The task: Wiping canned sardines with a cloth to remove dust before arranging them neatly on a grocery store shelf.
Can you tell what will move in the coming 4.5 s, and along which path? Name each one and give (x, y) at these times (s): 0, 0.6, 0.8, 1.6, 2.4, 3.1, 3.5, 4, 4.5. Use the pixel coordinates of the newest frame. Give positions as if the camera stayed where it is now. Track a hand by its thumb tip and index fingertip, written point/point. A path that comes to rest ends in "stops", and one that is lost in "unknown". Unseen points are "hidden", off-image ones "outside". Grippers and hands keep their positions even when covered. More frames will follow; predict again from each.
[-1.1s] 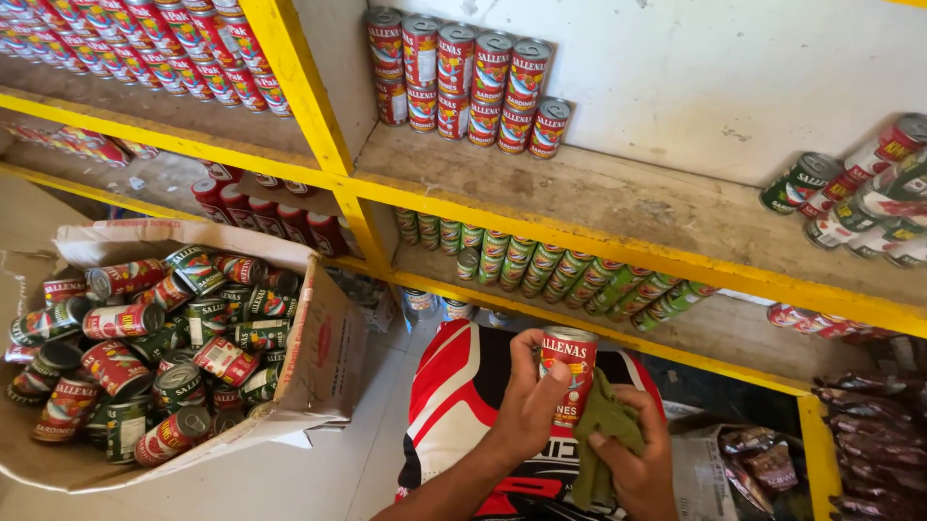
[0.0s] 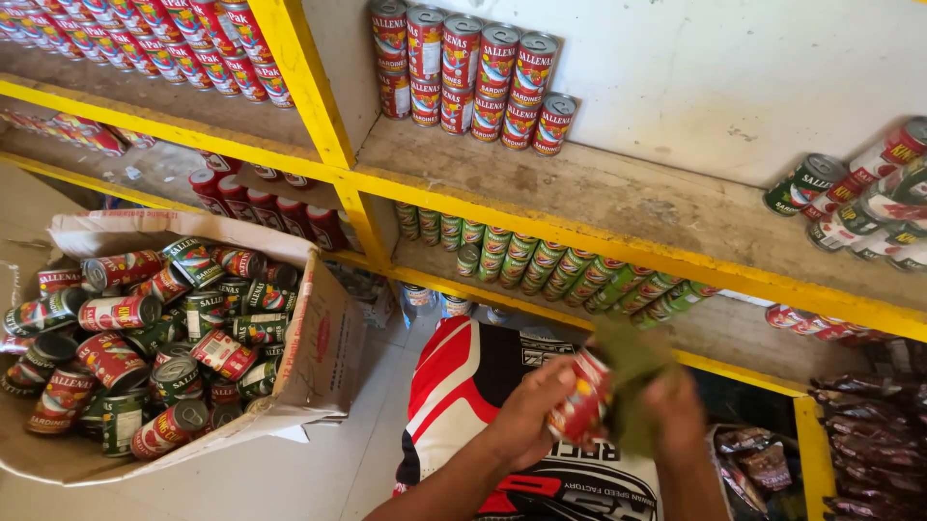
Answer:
red sardine can: (582, 397) (591, 430) (608, 444) (592, 449) (567, 374) (592, 389) (603, 410) (595, 415) (596, 419)
olive green cloth: (633, 382) (641, 423) (650, 429) (630, 423) (604, 440) (600, 435) (653, 418) (618, 455) (630, 459)
left hand: (570, 379)/(589, 367) (572, 402)/(601, 418) (591, 433)/(604, 418) (585, 437)/(600, 417) (557, 365)/(568, 335) (574, 382)/(590, 363) (621, 462)/(606, 370) (604, 431)/(618, 382) (603, 448)/(614, 384)
right hand: (643, 394)/(624, 341) (635, 431)/(618, 380) (648, 442)/(623, 383) (621, 434)/(612, 383) (609, 450)/(627, 399) (605, 449)/(617, 405) (668, 420)/(668, 380) (612, 468)/(616, 413) (626, 472)/(625, 428)

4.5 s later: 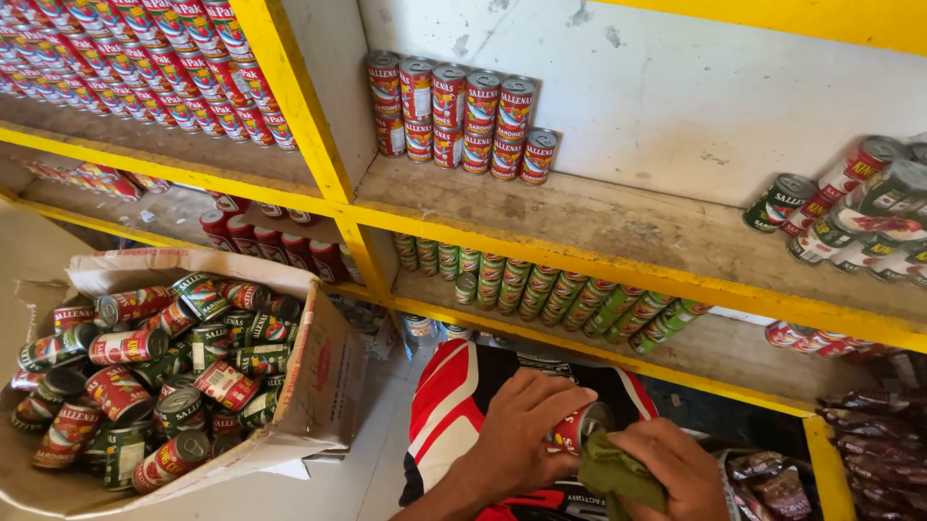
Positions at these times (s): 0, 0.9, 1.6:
red sardine can: (578, 430) (568, 422) (559, 401)
olive green cloth: (617, 472) (623, 452) (582, 456)
left hand: (586, 459)/(593, 394) (591, 480)/(581, 388) (527, 372)/(575, 391)
right hand: (614, 485)/(610, 440) (618, 459)/(618, 423) (586, 454)/(593, 424)

